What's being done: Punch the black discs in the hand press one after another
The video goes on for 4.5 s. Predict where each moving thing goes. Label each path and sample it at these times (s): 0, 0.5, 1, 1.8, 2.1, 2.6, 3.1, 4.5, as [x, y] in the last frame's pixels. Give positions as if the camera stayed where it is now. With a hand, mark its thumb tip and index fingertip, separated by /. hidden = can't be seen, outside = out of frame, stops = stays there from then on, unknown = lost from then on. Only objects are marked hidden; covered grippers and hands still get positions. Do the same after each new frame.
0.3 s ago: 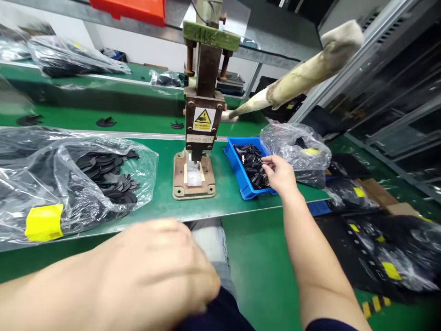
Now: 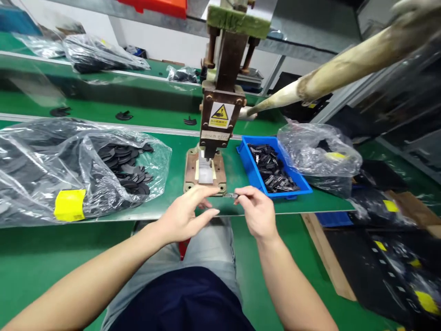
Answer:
hand press lever: [334, 74] [334, 74] [334, 74] [338, 72] [333, 80] [294, 136] [258, 151] [260, 150]
thin black clip: [232, 195] [209, 212] [208, 213] [204, 162] [207, 162] [205, 162] hidden hidden
left hand: [213, 213]/[220, 194] [207, 219]/[211, 209] [207, 214]/[206, 213] [203, 163]/[203, 163] [203, 165]/[206, 166] [203, 165]/[202, 159] [198, 163]/[198, 158] [151, 145]/[153, 144]
right hand: [240, 194]/[236, 190] [215, 206]/[211, 206] [212, 208]/[209, 208] [369, 86]/[361, 47] [385, 35]/[324, 70] [289, 139]/[292, 149] [250, 184]/[256, 192] [252, 184]/[256, 190]

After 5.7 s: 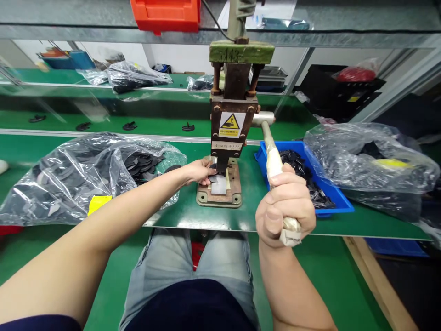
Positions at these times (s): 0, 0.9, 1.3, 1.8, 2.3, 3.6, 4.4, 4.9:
hand press lever: [275, 167] [273, 166] [272, 165] [271, 165] [277, 162] [355, 83] stops
black curved disc: [214, 174] [216, 174] [216, 174] [216, 174] [216, 174] [211, 206] [217, 211] [211, 180]
black curved disc: hidden [180, 167] [201, 167] [209, 170] [209, 174] [198, 206] [210, 212] hidden
left hand: [222, 173]/[216, 171] [179, 174]/[176, 168] [205, 169]/[197, 173] [214, 170]/[205, 172] [214, 171]/[208, 174] [205, 201]/[195, 202] [211, 211]/[206, 213] [197, 211]/[195, 215]
right hand: [269, 206]/[271, 213] [267, 205]/[272, 212] [267, 205]/[272, 211] [270, 205]/[273, 211] [278, 197]/[282, 196] [212, 214]/[208, 208] [224, 211]/[224, 208] unknown

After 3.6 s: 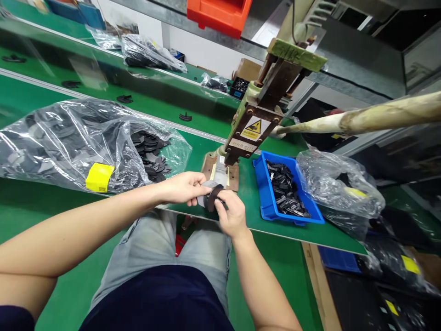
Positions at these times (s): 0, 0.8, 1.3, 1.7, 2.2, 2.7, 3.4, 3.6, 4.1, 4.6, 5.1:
hand press lever: [358, 120] [358, 120] [358, 120] [358, 120] [358, 120] [358, 120] [358, 120] [358, 120] [358, 120] [358, 120] [352, 146]
black curved disc: [213, 197] [220, 201] [220, 174] [219, 153] [218, 129] stops
black curved disc: [205, 193] [216, 200] hidden hidden hidden hidden hidden hidden hidden hidden hidden
thin black clip: hidden hidden hidden hidden hidden [292, 181] [210, 216] [208, 219] [208, 220] [212, 172] [224, 170]
left hand: [215, 189]/[203, 189] [219, 199]/[210, 201] [199, 198]/[196, 202] [198, 197]/[195, 201] [200, 201]/[195, 203] [200, 202]/[193, 206] [207, 225]/[206, 215] [208, 225]/[207, 220] [208, 226]/[209, 222] [207, 176]/[209, 175] [216, 169]/[220, 171]
right hand: [216, 202]/[213, 197] [230, 201]/[229, 199] unknown

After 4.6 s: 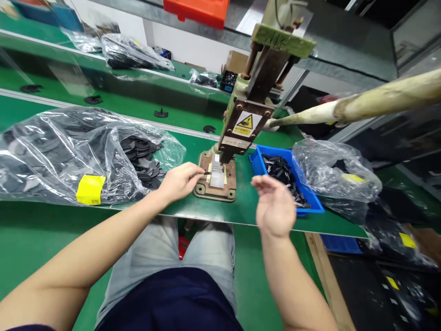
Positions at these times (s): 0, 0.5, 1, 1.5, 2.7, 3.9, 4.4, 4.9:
hand press lever: [355, 108] [349, 135] [278, 164] [277, 161] [278, 163] stops
thin black clip: [207, 173] [219, 169] hidden hidden hidden hidden hidden hidden
black curved disc: hidden hidden hidden hidden [170, 155] [213, 170] [218, 169] [218, 169]
left hand: [202, 177]/[204, 176] [211, 169]/[216, 170] [191, 159]/[195, 159] [157, 175]/[159, 165] [170, 154]/[170, 152] [221, 169]/[215, 166] [214, 159]/[210, 159] [171, 169]/[167, 164]
right hand: [282, 187]/[268, 177] [392, 133]/[346, 136] [269, 195]/[271, 204] [272, 195]/[273, 203] stops

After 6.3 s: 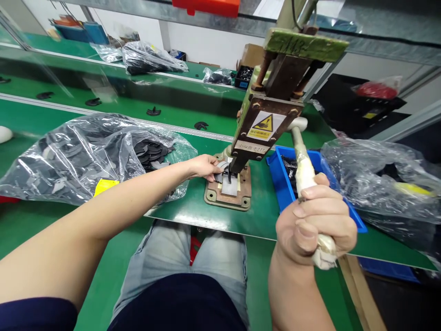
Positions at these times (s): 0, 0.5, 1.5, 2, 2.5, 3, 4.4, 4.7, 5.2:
hand press lever: [306, 177] [407, 98] [439, 99] stops
black curved disc: [229, 175] [229, 174] [218, 209] [220, 219] [203, 149] [212, 133] [226, 132] stops
black curved disc: [222, 169] [219, 172] [211, 202] [215, 211] hidden hidden hidden hidden hidden
thin black clip: hidden hidden hidden hidden hidden hidden [226, 216] [219, 222] [218, 230]
left hand: [226, 172]/[217, 170] [228, 172]/[217, 172] [220, 200]/[209, 197] [224, 208]/[213, 201] [201, 148]/[196, 152] [216, 135]/[214, 134] [221, 227]/[222, 215] [213, 226]/[214, 215] [214, 236]/[214, 226]
right hand: [309, 221]/[302, 229] [405, 142]/outside [222, 211]/[219, 206] [225, 221]/[220, 215] [257, 230]/[254, 219] [307, 226]/[303, 217] [224, 223]/[224, 201] [223, 231]/[220, 219] [224, 235]/[220, 226]

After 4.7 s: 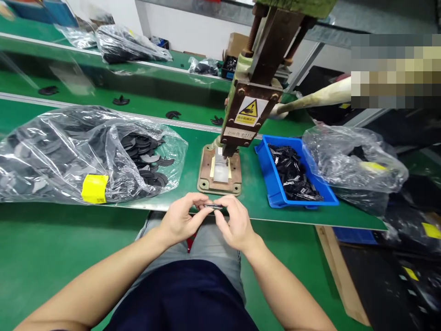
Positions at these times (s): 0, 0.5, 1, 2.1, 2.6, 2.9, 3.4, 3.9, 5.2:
hand press lever: [351, 89] [351, 89] [351, 89] [290, 155] [289, 154] [288, 154] [288, 156] stops
thin black clip: [214, 206] [212, 213] [221, 194] [215, 157] hidden hidden hidden hidden hidden
black curved disc: hidden hidden hidden hidden [163, 157] [175, 158] [194, 151] [211, 150] [217, 163]
left hand: [208, 210]/[208, 200] [209, 218]/[209, 209] [216, 199]/[215, 191] [208, 160]/[211, 158] [164, 166]/[163, 159] [173, 167]/[176, 159] [202, 162]/[186, 156] [213, 152]/[200, 152] [225, 162]/[214, 161]
right hand: [217, 213]/[214, 203] [218, 217]/[215, 209] [237, 207]/[229, 195] [279, 190]/[282, 200] [279, 190]/[283, 198] [281, 190]/[285, 198] [280, 193]/[283, 199] stops

